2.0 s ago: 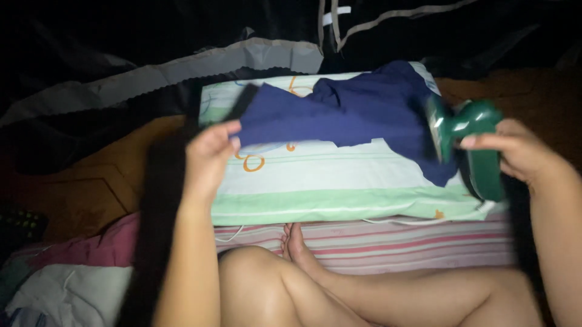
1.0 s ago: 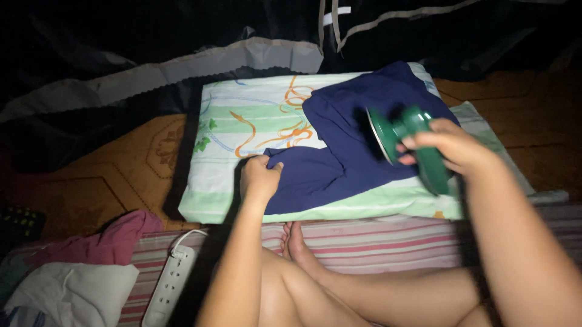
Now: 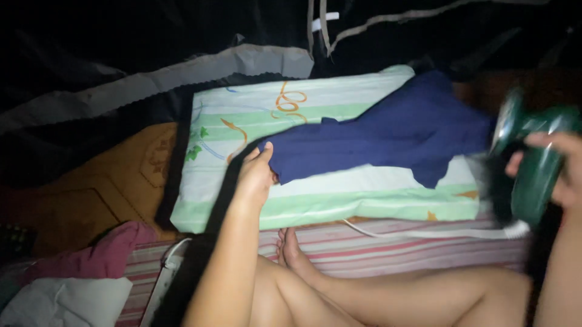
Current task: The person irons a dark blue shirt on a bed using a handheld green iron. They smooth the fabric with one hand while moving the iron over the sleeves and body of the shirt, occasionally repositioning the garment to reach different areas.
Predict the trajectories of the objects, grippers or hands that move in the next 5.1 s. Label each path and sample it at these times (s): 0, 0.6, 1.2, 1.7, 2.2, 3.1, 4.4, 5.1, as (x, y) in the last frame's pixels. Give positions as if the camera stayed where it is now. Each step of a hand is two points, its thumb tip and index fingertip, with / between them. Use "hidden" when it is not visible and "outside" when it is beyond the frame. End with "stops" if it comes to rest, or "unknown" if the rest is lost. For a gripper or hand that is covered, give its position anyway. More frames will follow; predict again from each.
dark blue shirt: (396, 136) (397, 127) (390, 130) (392, 128) (387, 141) (387, 139) (384, 135) (382, 135)
green handheld iron: (537, 145) (360, 161) (342, 164) (337, 166) (301, 182) (338, 174) (325, 173) (331, 173)
left hand: (270, 144)/(279, 143) (294, 194)/(268, 152) (276, 198)/(267, 169) (268, 204)/(259, 172) (262, 209)/(261, 172) (260, 148)/(258, 148) (268, 207)/(255, 209) (261, 220)/(259, 214)
right hand: (533, 138)/(525, 145) (354, 171)/(359, 160) (351, 179)/(344, 156) (350, 179)/(338, 158) (316, 195)/(305, 172) (337, 189)/(345, 164) (336, 188)/(328, 164) (341, 187)/(332, 163)

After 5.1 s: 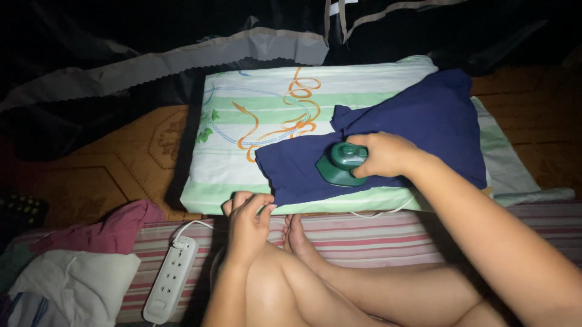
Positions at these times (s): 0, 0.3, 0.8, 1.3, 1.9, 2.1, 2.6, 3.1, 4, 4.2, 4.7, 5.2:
dark blue shirt: (400, 125) (396, 133) (396, 127) (394, 134) (392, 135) (395, 134) (392, 135) (392, 133) (391, 132) (390, 134) (393, 125) (391, 134)
green handheld iron: (345, 163) (307, 168) (341, 166) (302, 171) (298, 174) (305, 174) (284, 176) (268, 175) (267, 175) (268, 176) (337, 165) (282, 175)
left hand: (273, 206)/(271, 200) (276, 203)/(275, 195) (273, 184)/(271, 177) (252, 185)/(247, 166) (279, 211)/(273, 215) (286, 216)/(262, 210) (284, 216)/(269, 212) (283, 218)/(265, 215) (280, 217)/(260, 221) stops
right hand: (355, 177)/(346, 153) (320, 182)/(312, 155) (354, 179)/(343, 156) (317, 186)/(307, 159) (311, 188)/(302, 162) (320, 189)/(308, 162) (301, 189)/(287, 161) (284, 190)/(274, 164) (284, 190)/(271, 165) (285, 191)/(274, 166) (349, 181)/(338, 156) (296, 189)/(283, 160)

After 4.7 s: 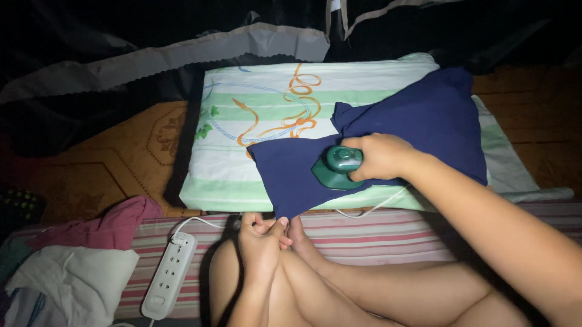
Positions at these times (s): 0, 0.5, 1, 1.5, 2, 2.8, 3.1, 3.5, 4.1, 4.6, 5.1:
dark blue shirt: (398, 125) (397, 134) (399, 124) (399, 133) (408, 124) (385, 140) (388, 133) (394, 121) (374, 133) (371, 150) (395, 128)
green handheld iron: (341, 165) (285, 174) (350, 163) (319, 171) (340, 130) (451, 42) (446, 68) (401, 162) (449, 118) (411, 119) (405, 179)
left hand: (283, 219)/(264, 221) (281, 218)/(264, 219) (279, 219)/(266, 219) (281, 215)/(274, 214) (259, 154)/(255, 158) (234, 101)/(234, 92) (233, 108)/(237, 105) (228, 120)/(229, 113) (236, 116)/(244, 112) (255, 132)/(255, 132) (253, 118)/(258, 121)
right hand: (354, 181)/(342, 156) (300, 189)/(287, 160) (366, 179)/(352, 154) (336, 187)/(323, 160) (339, 137)/(343, 128) (448, 31)/(445, 36) (437, 63)/(438, 67) (401, 164)/(400, 170) (447, 121)/(441, 123) (401, 109)/(410, 117) (407, 163)/(395, 181)

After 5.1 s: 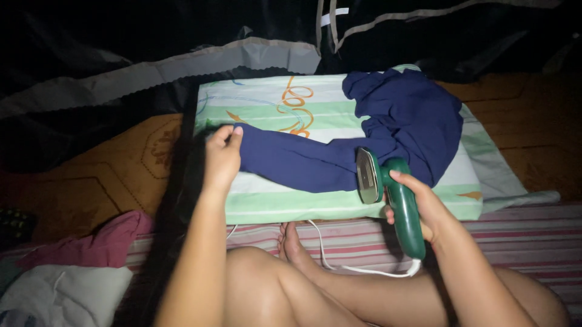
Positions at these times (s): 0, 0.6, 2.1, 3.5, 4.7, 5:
dark blue shirt: (382, 138) (369, 137) (376, 128) (375, 136) stops
green handheld iron: (393, 189) (449, 160) (385, 163) (317, 170) (283, 172) (282, 175)
left hand: (241, 130)/(246, 133) (243, 81)/(246, 96) (261, 143)/(247, 150) (259, 169)/(240, 154) (237, 172)/(225, 166) (234, 171)/(222, 165)
right hand: (394, 173)/(384, 190) (463, 137)/(430, 150) (375, 162)/(389, 162) (314, 180)/(334, 164) (287, 185)/(289, 153) (287, 189)/(293, 165)

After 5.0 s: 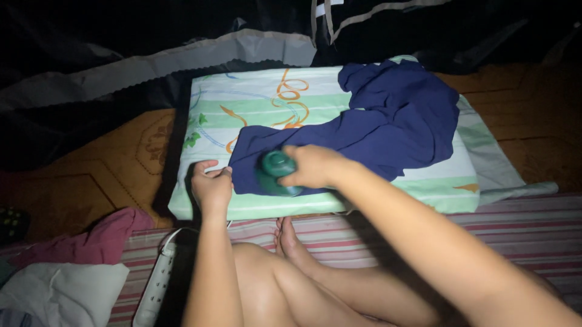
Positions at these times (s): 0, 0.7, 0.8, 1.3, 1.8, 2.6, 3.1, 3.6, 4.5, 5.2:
dark blue shirt: (369, 131) (371, 132) (371, 132) (370, 132) (351, 143) (359, 54) (359, 130) (365, 118) (343, 142) (369, 135)
green handheld iron: (278, 171) (284, 171) (292, 171) (393, 174) (401, 140) (471, 41) (425, 137) (347, 152) (353, 119) (432, 168)
left hand: (229, 168)/(217, 162) (230, 168)/(218, 162) (229, 169)/(217, 161) (231, 167)/(222, 159) (253, 128)/(247, 126) (200, 43)/(196, 33) (248, 165)/(233, 156) (249, 147)/(247, 128) (245, 168)/(235, 147) (259, 186)/(248, 156)
right hand: (283, 186)/(289, 161) (287, 185)/(295, 162) (296, 184)/(303, 158) (390, 187)/(398, 170) (396, 141)/(396, 135) (467, 32)/(463, 21) (421, 142)/(427, 131) (345, 165)/(360, 148) (348, 110)/(351, 122) (440, 153)/(430, 171)

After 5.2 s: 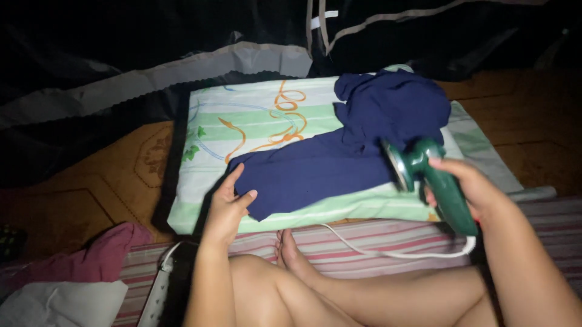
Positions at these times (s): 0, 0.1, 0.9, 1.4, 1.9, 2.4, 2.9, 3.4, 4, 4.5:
dark blue shirt: (364, 141) (365, 138) (371, 139) (371, 136) (369, 140) (376, 138) (378, 139) (370, 137) (363, 138) (364, 135)
green handheld iron: (427, 173) (424, 182) (317, 175) (345, 168) (285, 188) (330, 185) (341, 189) (327, 181) (305, 173) (301, 175)
left hand: (255, 193)/(244, 164) (260, 197)/(246, 167) (256, 188)/(244, 165) (263, 206)/(246, 158) (246, 191)/(231, 159) (344, 136)/(347, 133) (376, 109)/(376, 98) (301, 139)/(294, 134) (254, 162)/(247, 162) (239, 163)/(248, 146)
right hand: (435, 157)/(425, 176) (429, 171)/(424, 185) (310, 182)/(332, 163) (340, 174)/(363, 158) (283, 202)/(304, 181) (327, 201)/(348, 176) (337, 204)/(358, 186) (325, 193)/(346, 176) (303, 186)/(319, 166) (300, 188)/(311, 164)

